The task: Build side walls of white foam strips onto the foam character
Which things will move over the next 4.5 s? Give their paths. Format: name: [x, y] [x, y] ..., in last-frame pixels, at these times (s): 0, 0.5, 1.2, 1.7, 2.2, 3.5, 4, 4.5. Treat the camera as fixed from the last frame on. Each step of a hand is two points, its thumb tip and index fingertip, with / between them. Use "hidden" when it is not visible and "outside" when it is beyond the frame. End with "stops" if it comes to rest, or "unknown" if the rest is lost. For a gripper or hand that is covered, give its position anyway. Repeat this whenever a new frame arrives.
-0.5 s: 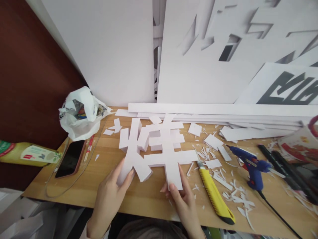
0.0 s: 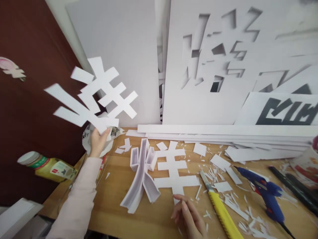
flat white foam character cutout: [93, 95] [131, 113] stops
yellow utility knife: [221, 210] [222, 210] [233, 205] [211, 211] [194, 195] outside outside outside
short white foam strip: hidden hidden hidden [150, 157] [169, 196] hidden [169, 215] hidden
left hand: [110, 129]/[106, 127] [127, 130]/[123, 129] [149, 164]/[148, 165] [146, 162]/[145, 168] [161, 191]/[155, 191] unknown
right hand: [182, 202]/[173, 196] [218, 217]/[227, 206] [227, 218]/[236, 212] [214, 220]/[209, 207] [182, 201]/[180, 188] outside/[171, 211] outside/[177, 219] outside/[181, 215]

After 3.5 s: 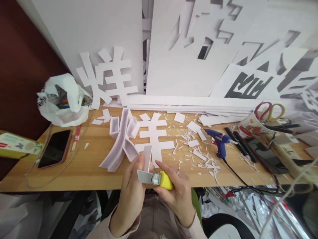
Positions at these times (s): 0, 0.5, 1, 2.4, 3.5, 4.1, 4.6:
yellow utility knife: [159, 180] [167, 185] [169, 182] [185, 177] [188, 151] [186, 152] [183, 155]
short white foam strip: hidden [154, 162] hidden [163, 164] [144, 145] [123, 123] [127, 118]
right hand: [152, 188]/[155, 161] [160, 199]/[160, 165] [160, 192]/[163, 162] [172, 187]/[170, 160] [183, 152]/[188, 147] [183, 154]/[186, 150] [182, 156]/[186, 151]

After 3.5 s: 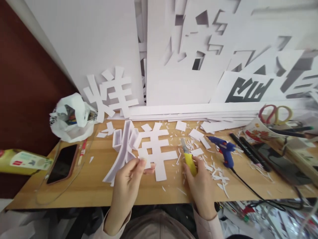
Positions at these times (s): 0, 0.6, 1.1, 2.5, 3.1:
yellow utility knife: [190, 163] [189, 163] [189, 164] [200, 187] [192, 194]
short white foam strip: [145, 158] [124, 137] [128, 131] [178, 174] [179, 176]
left hand: [145, 159]/[147, 168] [124, 137]/[122, 142] [126, 137]/[127, 140] [176, 169]/[172, 188] [179, 178]/[178, 180]
right hand: [186, 162]/[191, 157] [186, 165]/[190, 160] [185, 168]/[190, 161] [199, 190]/[185, 167] [190, 198]/[184, 169]

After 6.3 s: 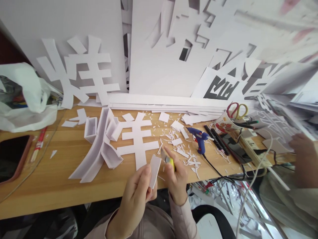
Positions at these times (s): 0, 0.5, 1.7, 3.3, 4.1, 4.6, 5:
yellow utility knife: [169, 163] [175, 155] [168, 155] stops
short white foam strip: [155, 171] [119, 154] hidden hidden hidden [111, 129] [111, 129]
left hand: [151, 166]/[150, 187] [118, 156]/[125, 167] unknown
right hand: [166, 166]/[162, 150] [169, 155]/[179, 143] [163, 158]/[165, 153] stops

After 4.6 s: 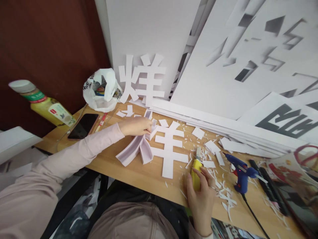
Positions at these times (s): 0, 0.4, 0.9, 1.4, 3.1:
right hand: [190, 174]/[192, 170] [189, 174]/[192, 169] [189, 174]/[192, 170] [190, 174]/[192, 169] [182, 160]/[174, 151]

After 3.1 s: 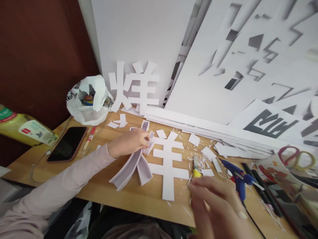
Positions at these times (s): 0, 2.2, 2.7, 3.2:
short white foam strip: [150, 139] hidden [180, 184] [187, 193]
blue hot glue gun: [238, 177] [245, 178] outside outside
right hand: [188, 184]/[179, 175] [244, 179]/[240, 182] [272, 227]/[255, 223] outside

